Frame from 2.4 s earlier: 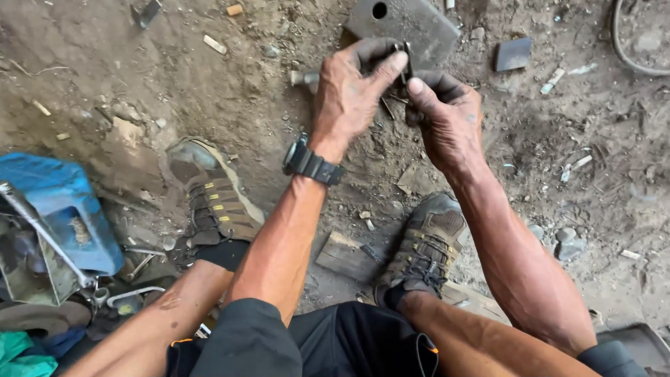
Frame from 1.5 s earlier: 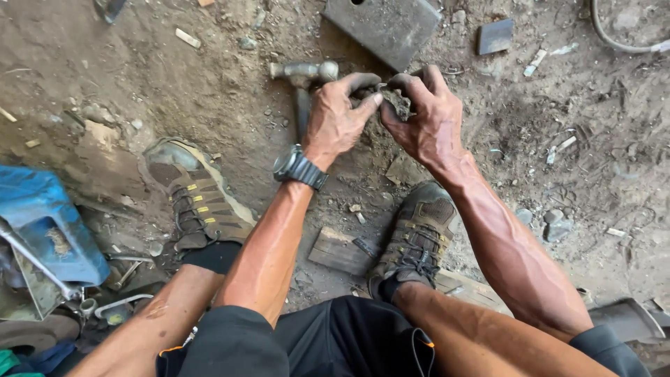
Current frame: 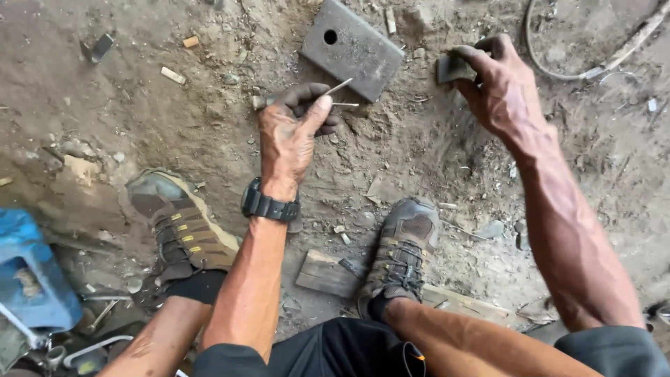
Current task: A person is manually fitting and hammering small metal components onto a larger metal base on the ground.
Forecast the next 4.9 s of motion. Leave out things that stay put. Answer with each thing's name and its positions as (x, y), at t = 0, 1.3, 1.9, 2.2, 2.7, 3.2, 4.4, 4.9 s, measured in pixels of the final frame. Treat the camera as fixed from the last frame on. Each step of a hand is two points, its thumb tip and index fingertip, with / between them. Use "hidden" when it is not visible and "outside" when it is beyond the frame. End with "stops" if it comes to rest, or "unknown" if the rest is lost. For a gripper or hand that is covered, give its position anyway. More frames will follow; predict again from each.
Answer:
ball-peen hammer: (262, 104) (262, 104) (262, 104) (262, 104) (262, 104) (262, 104) (287, 126) (297, 142)
U-shaped metal clip: (338, 95) (395, 133) (364, 72) (370, 75) (375, 75) (389, 69) (382, 79) (376, 73)
flat dark metal plate: (454, 68) (401, 120) (371, 64) (377, 64) (379, 65) (376, 66) (334, 58) (334, 58)
left hand: (328, 102)/(328, 90) (382, 139)/(381, 117) (353, 72)/(347, 65) (360, 74)/(362, 69) (362, 74)/(365, 69) (387, 74)/(383, 55) (296, 132)/(267, 129) (317, 166)/(301, 164)
right hand: (459, 81)/(454, 49) (395, 141)/(411, 106) (368, 87)/(389, 44) (372, 81)/(383, 50) (368, 94)/(395, 44) (379, 84)/(388, 71) (393, 82)/(396, 76) (381, 84)/(393, 72)

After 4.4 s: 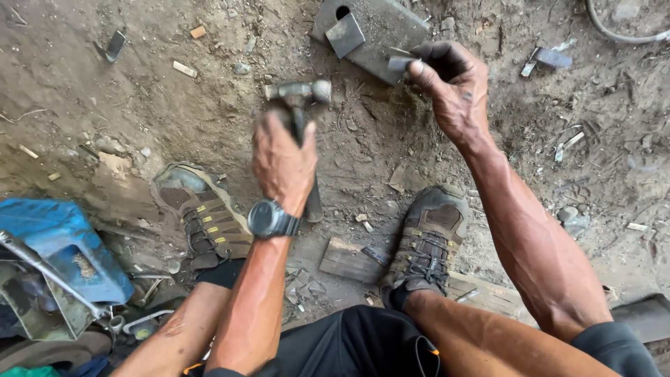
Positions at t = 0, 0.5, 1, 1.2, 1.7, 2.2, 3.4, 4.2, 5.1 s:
ball-peen hammer: (299, 117) (309, 136) (384, 108) (382, 88) (371, 94) (349, 74) (301, 118) stops
U-shaped metal clip: (401, 61) (394, 54) hidden hidden hidden (405, 63) (411, 50) (387, 84) (397, 64)
flat dark metal plate: (344, 36) (344, 36) (344, 36) (344, 36) (344, 36) hidden (352, 35) (389, 86) (396, 69)
left hand: (310, 123)/(282, 120) (333, 159)/(317, 155) (369, 137)/(359, 93) (373, 124)/(355, 85) (368, 129)/(358, 103) (351, 110)/(336, 107) (351, 50)/(331, 16) (376, 92)/(372, 77) (400, 78)/(384, 52)
right hand: (412, 64)/(417, 56) (401, 66)/(413, 51) (422, 68)/(426, 74) (399, 66)/(422, 76) (404, 56)/(415, 59) (404, 61)/(417, 67) (421, 62)/(422, 58) (413, 78)/(406, 76) (408, 75)/(411, 53)

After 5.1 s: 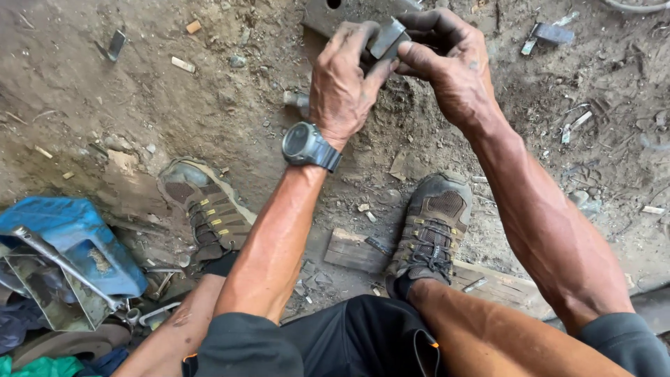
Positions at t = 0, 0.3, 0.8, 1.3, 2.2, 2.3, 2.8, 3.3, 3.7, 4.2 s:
ball-peen hammer: (300, 103) (300, 103) (300, 103) (300, 103) (300, 103) (300, 103) (309, 140) (358, 58) (357, 49) (351, 60)
flat dark metal plate: (385, 42) (392, 45) (387, 53) (386, 51) (387, 31) (385, 30) (387, 26) hidden hidden hidden
left hand: (395, 56)/(377, 28) (378, 46)/(380, 33) (380, 46)/(379, 33) (376, 53)/(377, 35) (378, 41)/(384, 1) (361, 47)/(345, 9) (319, 159)/(309, 160) (365, 101)/(340, 55) (356, 84)/(339, 40) (351, 88)/(336, 47)
right hand: (399, 50)/(403, 26) (400, 49)/(400, 30) (396, 53)/(397, 37) (391, 51)/(398, 32) (384, 50)/(405, 14) (385, 42)/(404, 22) (391, 42)/(409, 19) (395, 35)/(406, 21) (394, 43)/(407, 17) unknown

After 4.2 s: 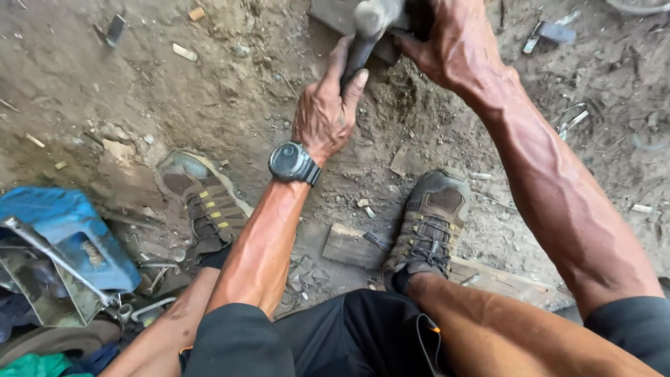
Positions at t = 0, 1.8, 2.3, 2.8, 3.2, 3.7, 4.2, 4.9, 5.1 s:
ball-peen hammer: (361, 50) (269, 83) (269, 83) (269, 83) (283, 105) (289, 113) (305, 29) (321, 40) (319, 34)
left hand: (359, 80)/(344, 39) (356, 8)/outside (358, 16)/outside (354, 22)/outside (310, 134)/(282, 130) (310, 140)/(300, 140) (318, 84)/(307, 74) (333, 81)/(313, 72) (324, 78)/(312, 89)

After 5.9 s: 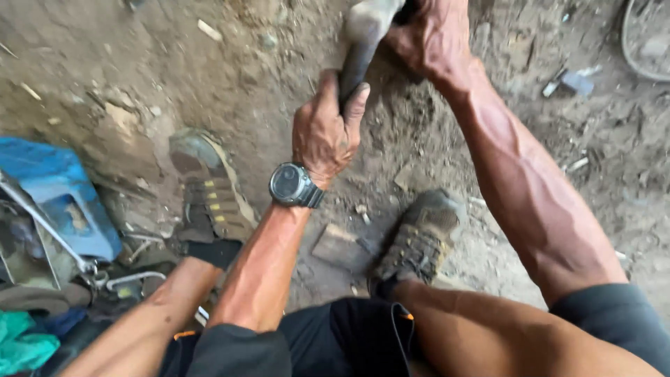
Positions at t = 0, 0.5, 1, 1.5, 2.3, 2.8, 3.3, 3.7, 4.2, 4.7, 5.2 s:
ball-peen hammer: (358, 57) (288, 62) (288, 83) (288, 83) (288, 83) (288, 83) (288, 83) (288, 83) (289, 107) (346, 88) (425, 67)
U-shaped metal clip: (385, 12) (384, 0) (416, 27) (431, 49) (433, 53) (444, 45) (443, 41) (446, 42) (438, 73) (442, 49) (457, 43)
flat dark metal plate: hidden (384, 0) (416, 27) (429, 40) (435, 46) (444, 44) (443, 42) (444, 42) (436, 73) (441, 48) (458, 42)
left hand: (364, 88)/(345, 84) (331, 79)/(309, 50) (406, 29)/(412, 14) (410, 49)/(417, 38) (425, 38)/(423, 39) (430, 39)/(431, 38) (434, 39)/(429, 39) (312, 93)/(272, 93) (305, 129)/(291, 130) (357, 112)/(360, 110) (424, 104)/(406, 92)

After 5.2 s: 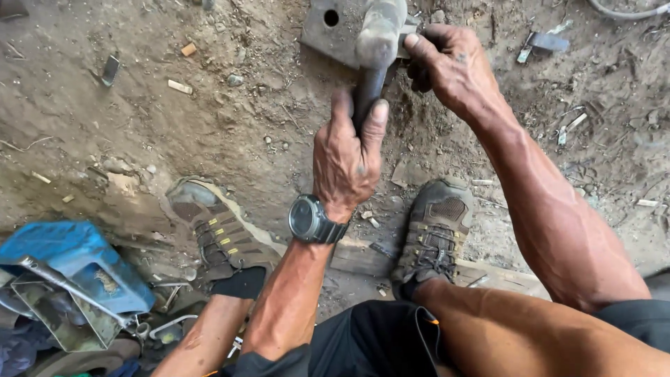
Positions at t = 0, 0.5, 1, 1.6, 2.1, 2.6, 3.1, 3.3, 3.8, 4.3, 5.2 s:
ball-peen hammer: (373, 75) (366, 71) (388, 73) (386, 60) (375, 95) (414, 97) (411, 95) (397, 92) (303, 145) (281, 152) (281, 152)
U-shaped metal clip: (407, 38) (405, 36) (408, 30) (407, 36) (400, 42) hidden hidden hidden (389, 42) (386, 45) (384, 61)
flat dark metal plate: (407, 37) (403, 38) (404, 39) (404, 39) (399, 42) hidden hidden hidden (392, 41) (420, 41) (450, 34)
left hand: (380, 113)/(364, 101) (374, 109)/(354, 95) (384, 109)/(360, 97) (373, 101)/(350, 95) (367, 123)/(355, 120) (388, 122)/(367, 115) (381, 112)/(358, 104) (380, 102)/(354, 87) (318, 134)/(308, 144) (379, 51)/(373, 32) (382, 75)/(376, 93)
right hand: (407, 34)/(407, 57) (408, 36)/(413, 61) (409, 33)/(417, 59) (410, 45)/(416, 67) (416, 52)/(424, 56) (394, 55)/(416, 31) (395, 54)/(415, 28) (394, 54)/(416, 33) (398, 50)/(396, 31) (421, 47)/(421, 31) (389, 80)/(395, 61)

